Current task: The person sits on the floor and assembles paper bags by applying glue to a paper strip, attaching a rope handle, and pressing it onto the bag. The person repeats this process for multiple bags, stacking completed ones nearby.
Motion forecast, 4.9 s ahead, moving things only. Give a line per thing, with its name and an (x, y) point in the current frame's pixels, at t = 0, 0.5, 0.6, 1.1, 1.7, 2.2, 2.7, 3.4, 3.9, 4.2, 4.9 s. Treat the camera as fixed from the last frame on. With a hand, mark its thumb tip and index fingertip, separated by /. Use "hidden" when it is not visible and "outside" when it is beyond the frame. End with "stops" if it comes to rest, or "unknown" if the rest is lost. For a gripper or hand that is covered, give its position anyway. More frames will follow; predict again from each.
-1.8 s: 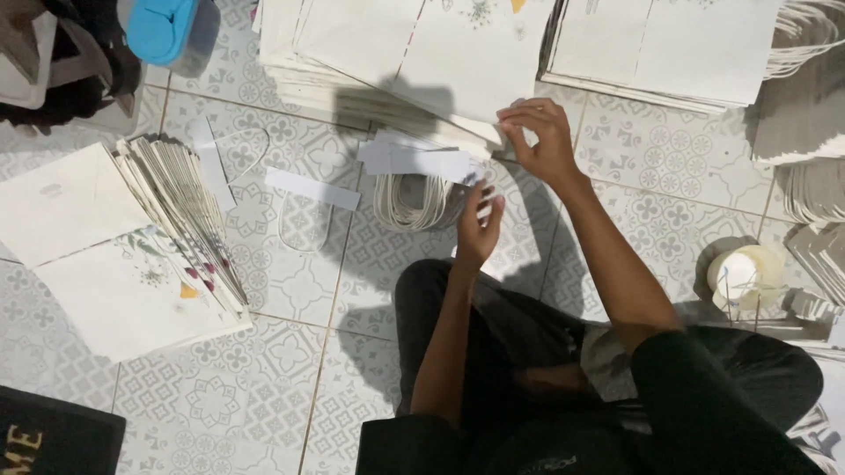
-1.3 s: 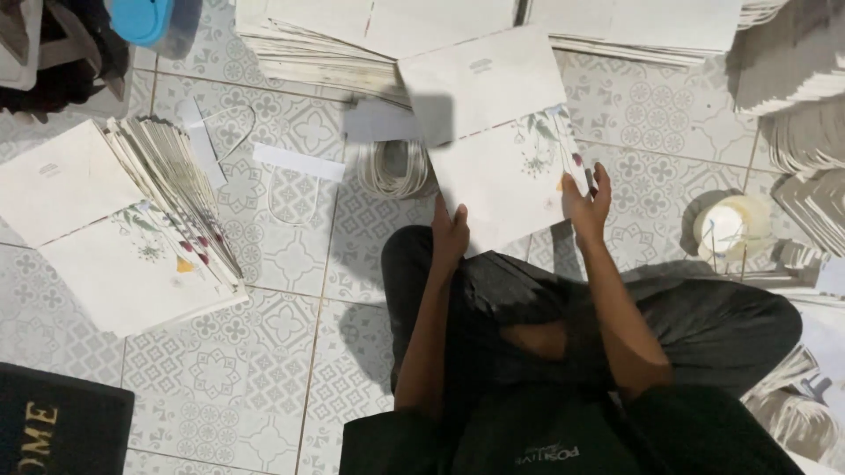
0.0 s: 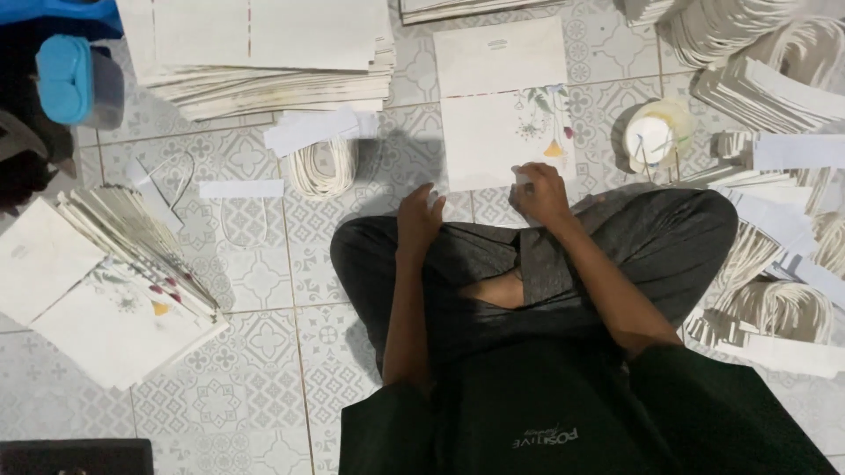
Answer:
rope handle with white paper strip: hidden hidden hidden (325, 140) (369, 136) (434, 163) (439, 153) (565, 165) (574, 164) (577, 158) (563, 156)
thin glue stick with blue tip: hidden hidden hidden hidden hidden hidden hidden (659, 157) (664, 157) (673, 149) (698, 146)
left hand: (446, 199)/(432, 183) (366, 201)/(344, 192) (343, 202)/(310, 192) (329, 196)/(310, 188) (323, 180)/(301, 177) (417, 187)/(412, 183) (413, 176)/(408, 179) (545, 153)/(560, 150) (546, 153)/(564, 148) (546, 146)/(565, 140) (545, 166)/(554, 164)
right hand: (518, 189)/(516, 169) (413, 158)/(409, 141) (394, 147)/(390, 126) (355, 135)/(353, 120) (400, 132)/(399, 120) (472, 157)/(476, 147) (485, 157)/(483, 151) (667, 167)/(678, 162) (667, 177)/(673, 168) (678, 176)/(679, 171) (697, 171)/(697, 173)

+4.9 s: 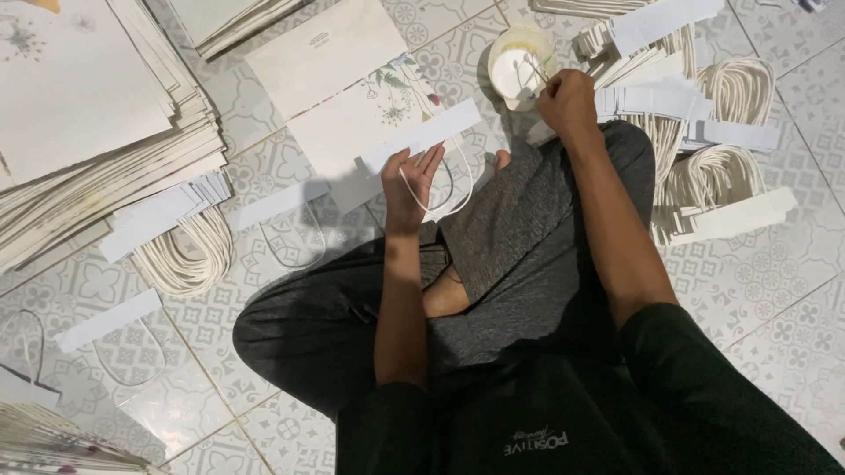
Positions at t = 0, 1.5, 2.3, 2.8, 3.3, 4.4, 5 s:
thin glue stick with blue tip: (539, 71) (413, 151) (449, 134) (418, 151) (464, 123) (442, 143) (429, 151)
right hand: (549, 95)/(550, 98) (454, 158)/(445, 156) (478, 144)/(472, 141) (449, 160)/(442, 159) (485, 146)/(482, 140) (467, 159)/(461, 154) (460, 162)/(451, 159)

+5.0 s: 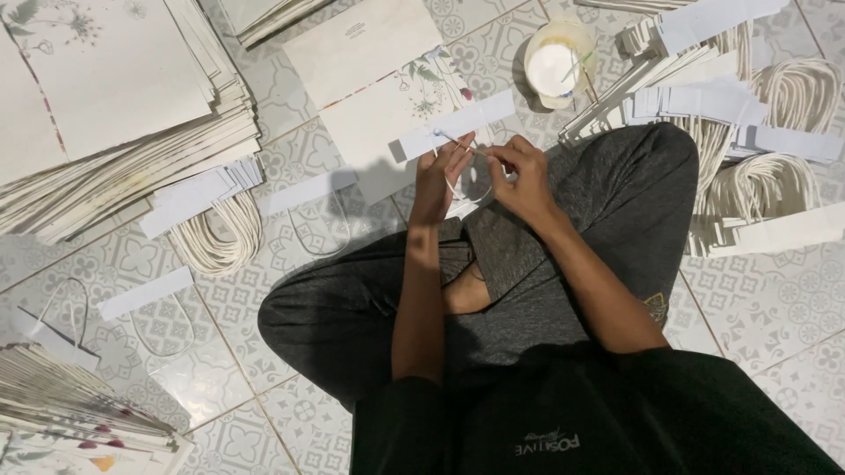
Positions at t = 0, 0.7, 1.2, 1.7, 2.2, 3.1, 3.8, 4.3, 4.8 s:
rope handle with white paper strip: (457, 127) (459, 125) (444, 123) (445, 123) (441, 118) (438, 120) (440, 117) (449, 88) (440, 110)
thin glue stick with blue tip: (461, 144) (451, 149) (573, 80) (565, 68) stops
left hand: (449, 144)/(465, 143) (449, 146)/(465, 142) (428, 144)/(451, 136) (436, 144)/(443, 130) (436, 136)/(449, 136) (426, 144)/(447, 134) (431, 141)/(449, 132) (418, 191)/(380, 172) (405, 179)/(386, 151)
right hand: (492, 156)/(483, 153) (484, 160)/(476, 155) (556, 115)/(581, 92) (572, 119)/(582, 89) (531, 144)/(526, 144) (510, 163)/(511, 119) (484, 129)/(484, 128) (467, 132)/(457, 132) (435, 170)/(428, 163)

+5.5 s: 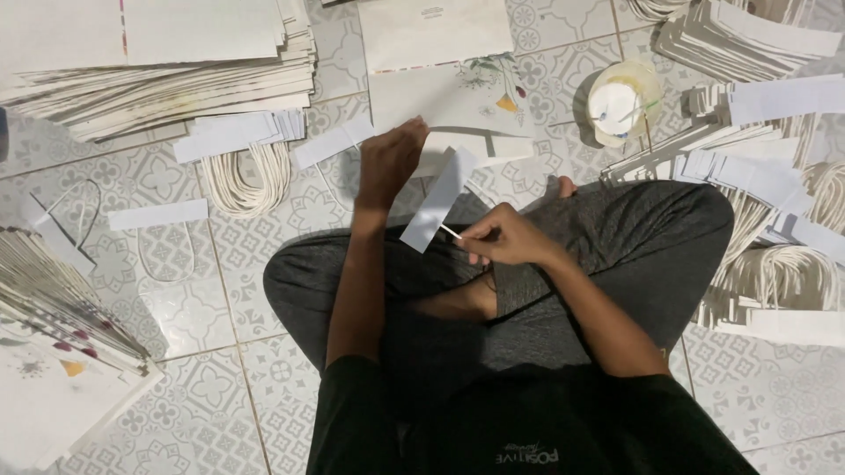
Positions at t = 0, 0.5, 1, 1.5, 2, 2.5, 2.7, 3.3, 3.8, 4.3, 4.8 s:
white paper bag with flower print: (445, 71) (447, 70) (451, 67) (450, 66) (450, 61) (456, 65) (460, 67) (459, 67) (463, 67) (471, 68) (472, 78)
rope handle with white paper strip: (440, 201) (447, 181) (463, 159) (463, 159) (467, 146) (477, 147) (477, 149) (476, 148) (475, 149) (475, 149) (479, 172)
left hand: (426, 134)/(426, 128) (437, 127)/(435, 127) (443, 120)/(439, 120) (444, 118)/(439, 123) (456, 139)/(453, 139) (457, 141)/(452, 147) (458, 139)/(453, 149) (454, 143)/(450, 147) (453, 148)/(449, 146) (451, 148)/(448, 150) (454, 165)/(447, 165)
right hand: (465, 245)/(455, 242) (469, 217)/(460, 222) (471, 204)/(473, 223) (475, 193)/(484, 213) (465, 185)/(478, 195) (513, 169)/(518, 168) (510, 171)/(514, 170) (512, 166)/(512, 165) (511, 167)/(513, 167) (510, 169)/(511, 170) (511, 165)/(516, 163)

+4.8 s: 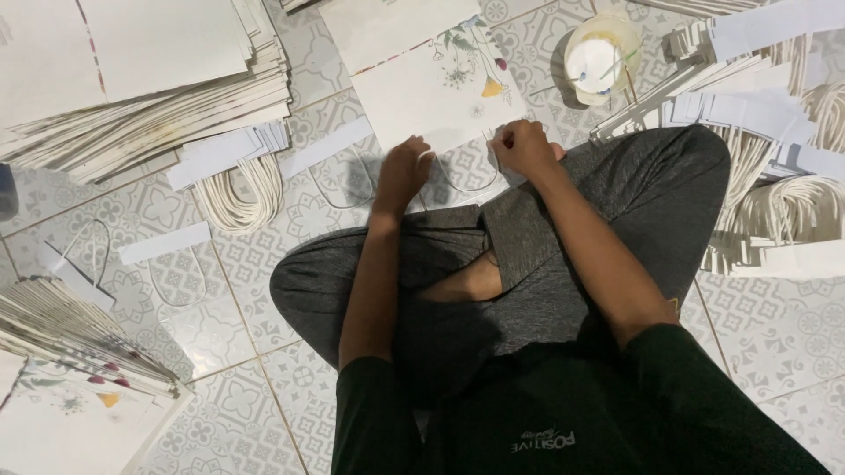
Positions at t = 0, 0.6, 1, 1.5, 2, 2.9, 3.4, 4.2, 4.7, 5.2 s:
white paper bag with flower print: (419, 53) (419, 53) (419, 53) (419, 53) (419, 53) (419, 53) (419, 53) (438, 48) (422, 51) (422, 51)
rope handle with white paper strip: (326, 148) (326, 148) (326, 148) (326, 148) (340, 136) (384, 147) (383, 107) (423, 88) (447, 92) (478, 104)
left hand: (437, 153)/(430, 153) (426, 165)/(426, 147) (422, 166)/(429, 146) (440, 177)/(438, 145) (323, 140)/(320, 133) (387, 157)/(376, 196) (374, 149)/(381, 129) (388, 105)/(413, 109) (422, 114)/(430, 118) (461, 119)/(477, 126)
right hand: (496, 145)/(501, 143) (448, 168)/(432, 133) (458, 151)/(459, 120) (489, 137)/(492, 109) (374, 201)/(367, 180) (438, 173)/(434, 175) (436, 176)/(439, 180) (503, 129)/(500, 107) (534, 104)/(531, 96) (604, 64)/(604, 56)

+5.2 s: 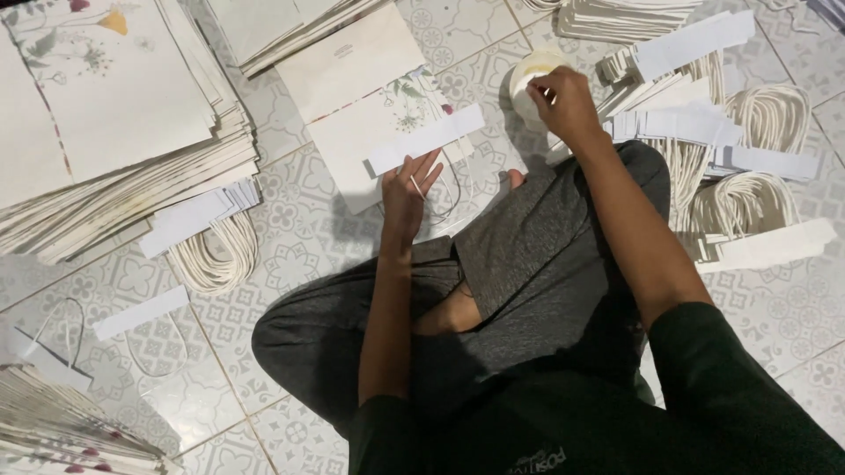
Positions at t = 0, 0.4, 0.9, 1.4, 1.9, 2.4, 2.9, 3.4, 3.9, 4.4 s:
thin glue stick with blue tip: (539, 95) (553, 85) (555, 89) (571, 85) (551, 82) (408, 155) (424, 142) (456, 127) (447, 136) (448, 132)
left hand: (408, 157)/(426, 160) (413, 159)/(425, 162) (411, 161)/(424, 162) (412, 163)/(425, 164) (407, 162)/(419, 161) (413, 164)/(412, 156) (414, 163)/(412, 154) (409, 163)/(408, 157) (409, 161)/(412, 156) (400, 160)/(405, 162)
right hand: (531, 91)/(530, 84) (566, 71)/(568, 69) (564, 81)/(568, 81) (584, 80)/(587, 82) (563, 85)/(567, 83) (436, 154)/(435, 145) (454, 142)/(456, 136) (480, 129)/(484, 123) (467, 138)/(471, 132) (468, 137)/(468, 131)

